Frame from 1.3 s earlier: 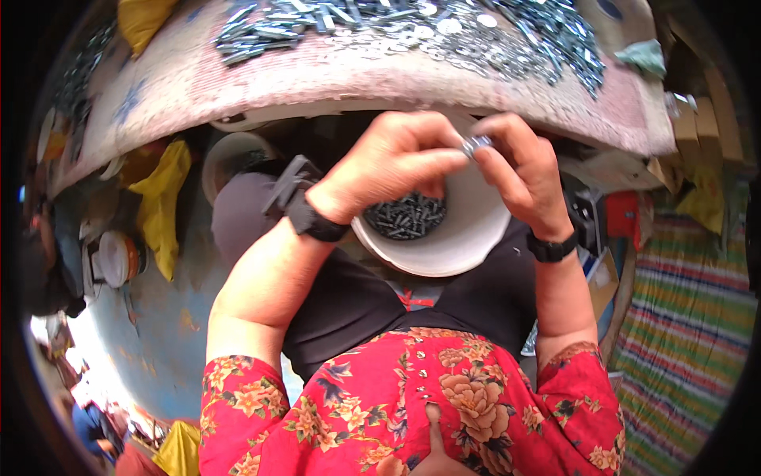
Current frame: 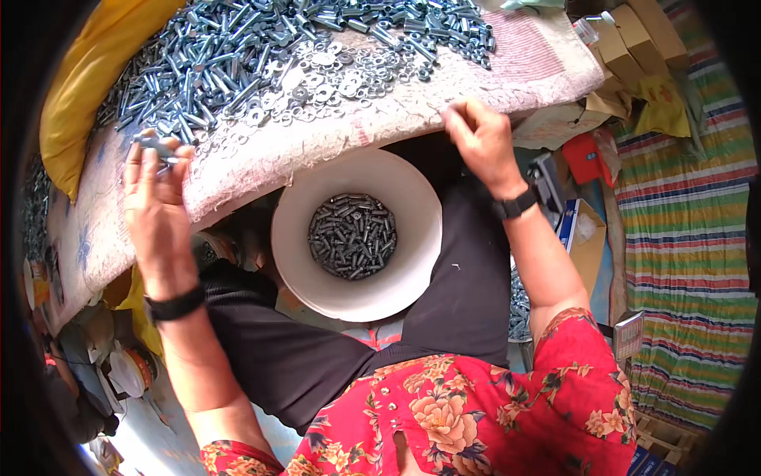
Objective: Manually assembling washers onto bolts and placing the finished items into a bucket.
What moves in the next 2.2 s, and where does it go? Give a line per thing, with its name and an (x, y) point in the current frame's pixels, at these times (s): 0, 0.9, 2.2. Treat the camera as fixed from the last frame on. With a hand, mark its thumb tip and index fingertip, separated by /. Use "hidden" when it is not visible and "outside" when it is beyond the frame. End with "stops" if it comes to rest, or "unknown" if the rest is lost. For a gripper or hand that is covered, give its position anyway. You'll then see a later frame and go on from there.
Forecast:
steel hex bolt: (157, 149) (309, 188) (318, 197)
left hand: (147, 156)/(149, 138) (300, 184)/(313, 172) (313, 195)/(326, 189)
right hand: (443, 112)/(447, 115) (400, 57)/(393, 42) (366, 107)/(382, 105)

